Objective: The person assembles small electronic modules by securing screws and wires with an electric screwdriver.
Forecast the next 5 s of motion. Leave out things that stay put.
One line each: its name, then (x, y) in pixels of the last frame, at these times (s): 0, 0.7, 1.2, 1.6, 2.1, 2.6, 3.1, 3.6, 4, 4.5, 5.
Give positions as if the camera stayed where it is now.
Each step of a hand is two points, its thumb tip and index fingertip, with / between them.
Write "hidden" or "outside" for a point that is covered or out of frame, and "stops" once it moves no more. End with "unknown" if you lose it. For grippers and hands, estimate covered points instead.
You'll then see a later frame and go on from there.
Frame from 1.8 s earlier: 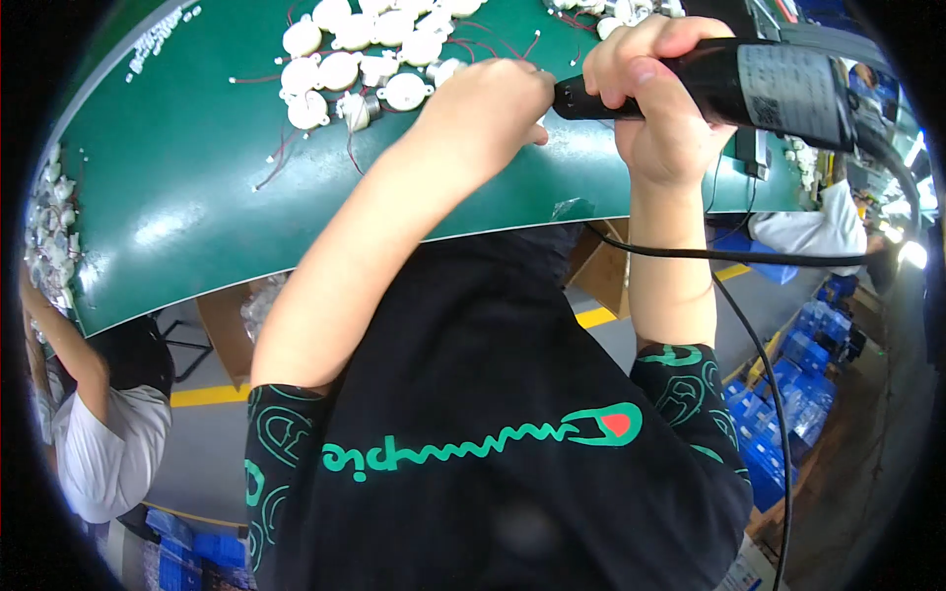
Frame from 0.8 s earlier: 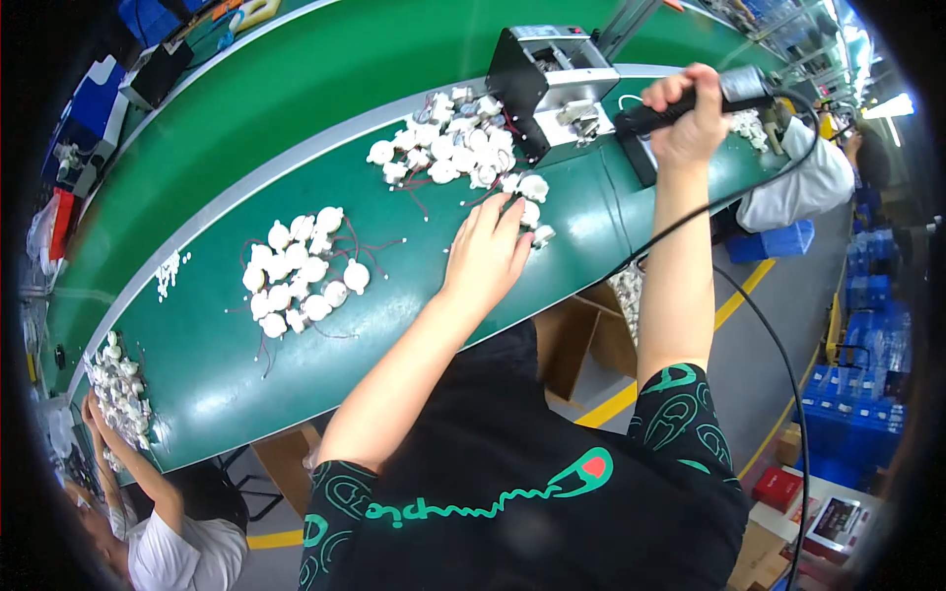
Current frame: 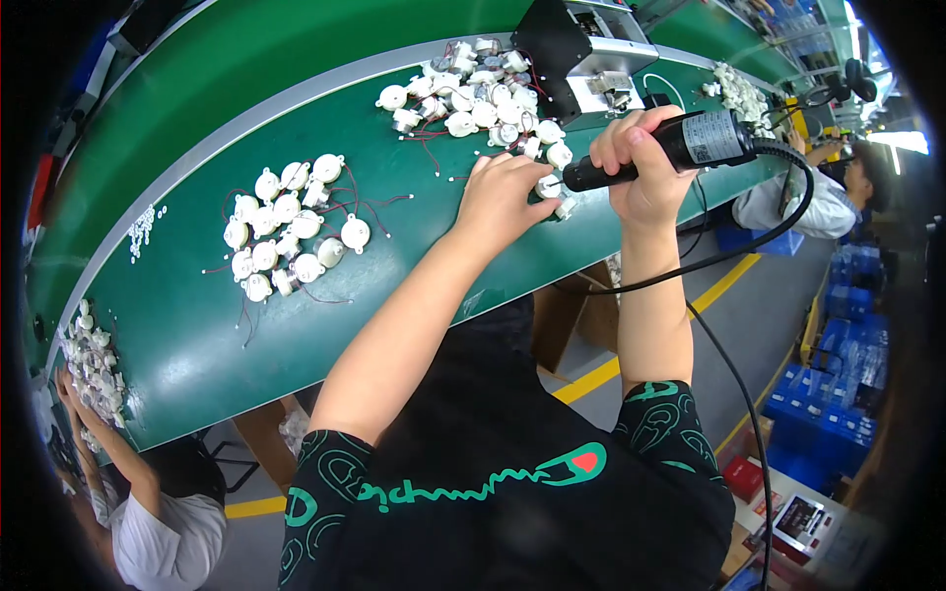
black electric screwdriver: (658, 152) (665, 131) (707, 82) (726, 160) (717, 204) (680, 188) (645, 174) (659, 157) (711, 77) (694, 68) (691, 145)
white round wired module: (548, 188) (540, 195) (451, 202) (363, 213) stops
white round wired module: (566, 207) (566, 207) (566, 207) (591, 209) (568, 202) (543, 196) (542, 195) (536, 199) (365, 186) stops
white round wired module: (559, 155) (559, 155) (559, 155) (559, 155) (559, 155) (559, 155) (559, 155) (559, 155) (559, 155) (565, 154) (550, 194)
left hand: (554, 204)/(548, 174) (554, 203)/(543, 187) (416, 218)/(400, 182) (585, 228)/(577, 228) (568, 218)/(558, 205) (544, 208)/(547, 181) (547, 209)/(550, 183) (534, 212)/(535, 190) (490, 213)/(506, 171) (565, 177)/(565, 158) (553, 206)/(554, 182)
right hand: (628, 134)/(644, 126) (658, 113)/(663, 99) (694, 51)/(702, 55) (716, 132)/(724, 135) (718, 180)/(726, 176) (670, 166)/(684, 157) (621, 157)/(639, 146) (649, 150)/(649, 105) (695, 60)/(705, 45) (687, 53)/(693, 37) (682, 145)/(683, 107)

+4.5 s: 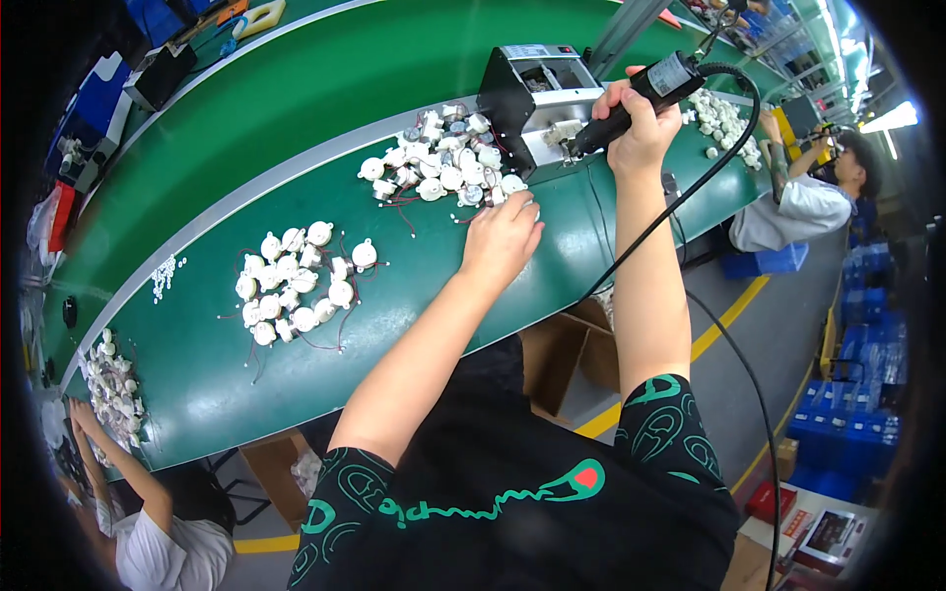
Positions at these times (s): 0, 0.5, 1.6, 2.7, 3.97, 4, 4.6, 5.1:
black electric screwdriver: (636, 103) (630, 182) (548, 239) (630, 104) (548, 207) (547, 208) (640, 160) (646, 115)
white round wired module: (531, 208) (518, 247) (480, 274) (367, 253) stops
white round wired module: hidden (527, 208) (527, 208) (514, 224) (481, 264) (480, 265) (433, 281) (358, 286)
left hand: (536, 229)/(534, 211) (526, 258)/(525, 235) (496, 282)/(493, 257) (524, 244)/(516, 212) (506, 270)/(501, 237) (507, 270)/(501, 237) (469, 279)/(469, 248) (504, 217)/(511, 199)
right hand: (625, 90)/(631, 72) (619, 185)/(619, 147) (532, 246)/(540, 202) (698, 110)/(627, 79) (624, 212)/(531, 179) (623, 212)/(531, 179) (666, 146)/(639, 115) (628, 93)/(639, 91)

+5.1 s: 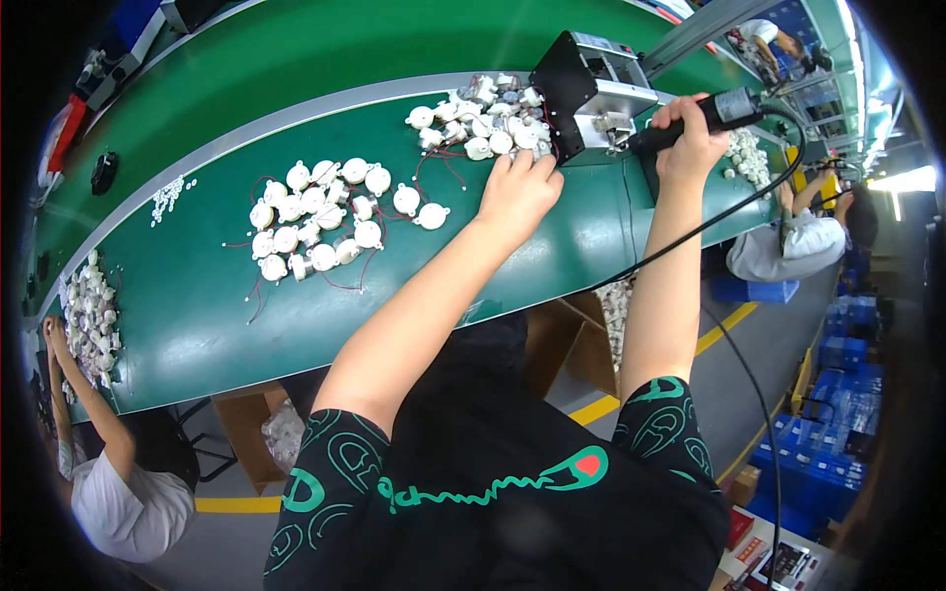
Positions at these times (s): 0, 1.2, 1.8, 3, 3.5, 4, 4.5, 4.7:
black electric screwdriver: (695, 123) (627, 199) (652, 184) (682, 201) (648, 204) (639, 211) (711, 153) (706, 111)
white round wired module: hidden (542, 239) (531, 241) (396, 245) stops
white round wired module: hidden hidden hidden (550, 215) (545, 235) (545, 237) (466, 204) (431, 191)
left hand: (539, 190)/(549, 174) (549, 257)/(541, 234) (539, 256)/(541, 234) (540, 218)/(550, 206) (547, 250)/(553, 229) (549, 250)/(551, 231) (469, 222)/(475, 195) (516, 205)/(520, 169)
right hand: (682, 99)/(692, 100) (602, 185)/(622, 168) (638, 172)/(654, 145) (669, 186)/(678, 167) (625, 190)/(642, 176) (612, 197)/(633, 182) (710, 131)/(718, 120) (698, 85)/(707, 86)

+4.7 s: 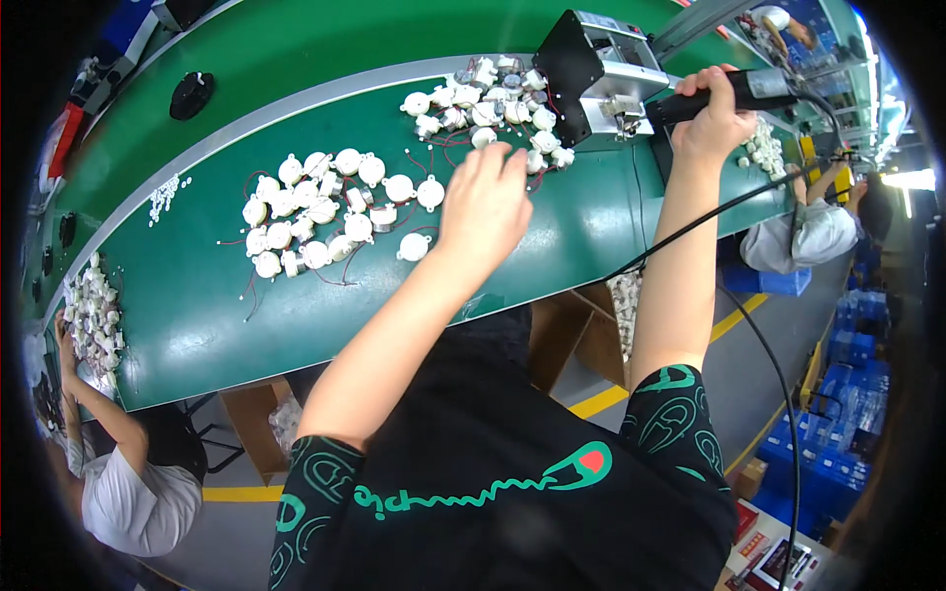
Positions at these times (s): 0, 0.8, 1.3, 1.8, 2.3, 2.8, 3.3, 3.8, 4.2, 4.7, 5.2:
black electric screwdriver: (720, 98) (637, 191) (613, 182) (574, 165) (571, 169) (567, 176) (705, 128) (698, 91) (705, 101) (666, 183) (651, 175)
white round wired module: hidden (503, 243) (474, 228) (472, 228) (470, 226) (475, 227) (450, 224) (424, 222) stops
white round wired module: hidden (573, 172) (573, 172) (573, 172) (573, 172) (573, 172) (573, 172) (570, 197) (568, 216) (549, 218) (551, 218)
left hand: (517, 195)/(520, 157) (511, 257)/(517, 227) (501, 234)/(498, 206) (500, 231)/(503, 207) (500, 229)/(501, 208) (504, 231)/(498, 208) (466, 214)/(472, 185) (571, 189)/(572, 180) (564, 227)/(570, 207) (551, 236)/(552, 212) (556, 235)/(556, 209)
right hand: (711, 69)/(721, 70) (596, 230)/(632, 132) (567, 194)/(624, 124) (532, 179)/(571, 129) (530, 187)/(568, 134) (526, 195)/(561, 142) (679, 128)/(715, 91) (678, 89)/(700, 70) (680, 97)/(702, 84) (632, 201)/(664, 144) (620, 188)/(651, 142)

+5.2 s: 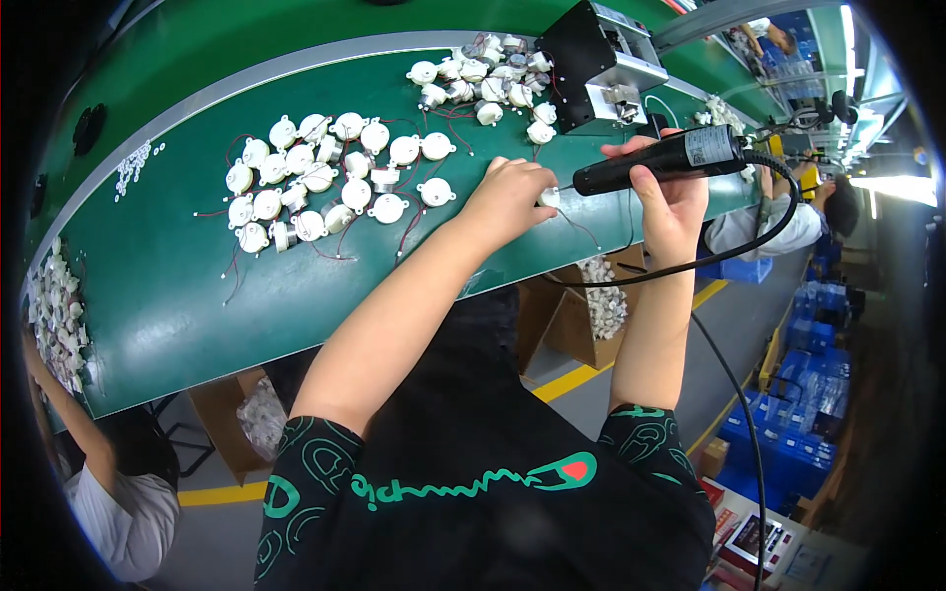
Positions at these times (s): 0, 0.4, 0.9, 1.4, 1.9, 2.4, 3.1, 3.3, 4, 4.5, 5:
black electric screwdriver: (659, 161) (651, 162) (701, 141) (706, 94) (701, 120) (668, 162) (655, 160) (650, 155) (704, 104) (679, 150) (662, 152)
white round wired module: (550, 197) (549, 198) (540, 179) (458, 154) stops
white round wired module: (541, 131) (541, 131) (541, 131) (541, 131) (551, 167) (553, 185) (559, 184) (558, 187) (467, 139) stops
white round wired module: hidden hidden hidden hidden (544, 116) (544, 116) (544, 116) (544, 116) (546, 117) (551, 172) (552, 173)
left hand: (551, 214)/(551, 189) (549, 215)/(549, 192) (544, 210)/(549, 192) (528, 163)/(532, 132) (551, 175)/(549, 146) (555, 201)/(559, 167) (558, 199)/(561, 169) (555, 199)/(556, 174) (532, 142)/(538, 111) (544, 191)/(546, 168) (548, 192)/(548, 171)
right hand: (630, 171)/(660, 132) (623, 172)/(649, 131) (684, 145)/(708, 108) (696, 93)/(714, 79) (684, 118)/(703, 97) (640, 175)/(667, 131) (623, 170)/(652, 132) (622, 167)/(645, 123) (688, 102)/(701, 88) (652, 158)/(676, 119) (634, 161)/(658, 124)

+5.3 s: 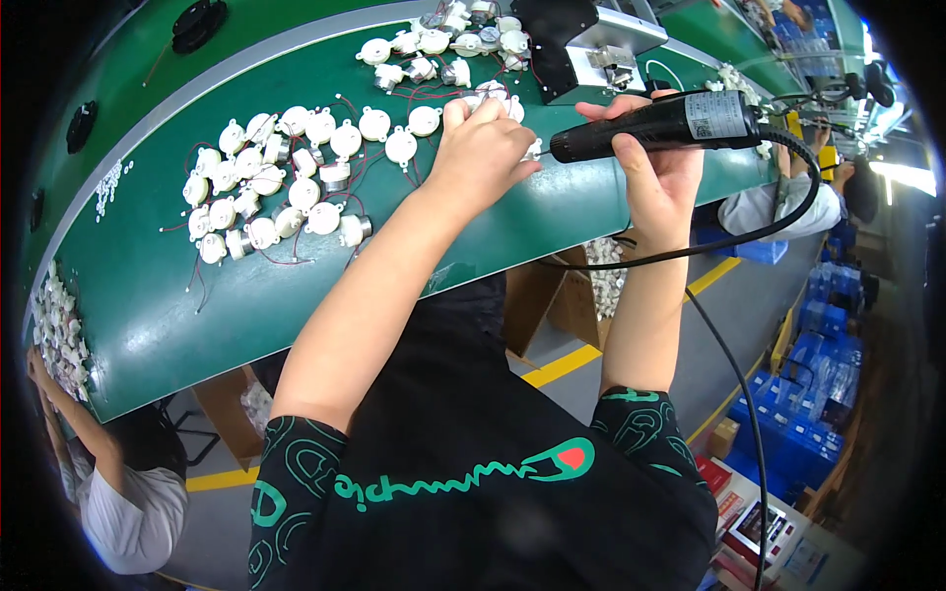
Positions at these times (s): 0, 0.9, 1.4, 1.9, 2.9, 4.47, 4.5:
black electric screwdriver: (655, 127) (704, 54) (666, 129) (626, 121) (626, 124) (641, 133) (639, 132)
white round wired module: (532, 149) (495, 121) (472, 105) stops
white round wired module: hidden (511, 113) (506, 159) (508, 160) stops
left hand: (530, 169)/(524, 151) (501, 145)/(505, 110) (506, 176)/(513, 147) (501, 182)/(504, 154) stops
right hand: (613, 141)/(647, 94) (678, 46)/(695, 35) (635, 147)/(643, 89) (585, 133)/(609, 86) (599, 132)/(618, 78) (627, 139)/(645, 80) (625, 138)/(643, 81)

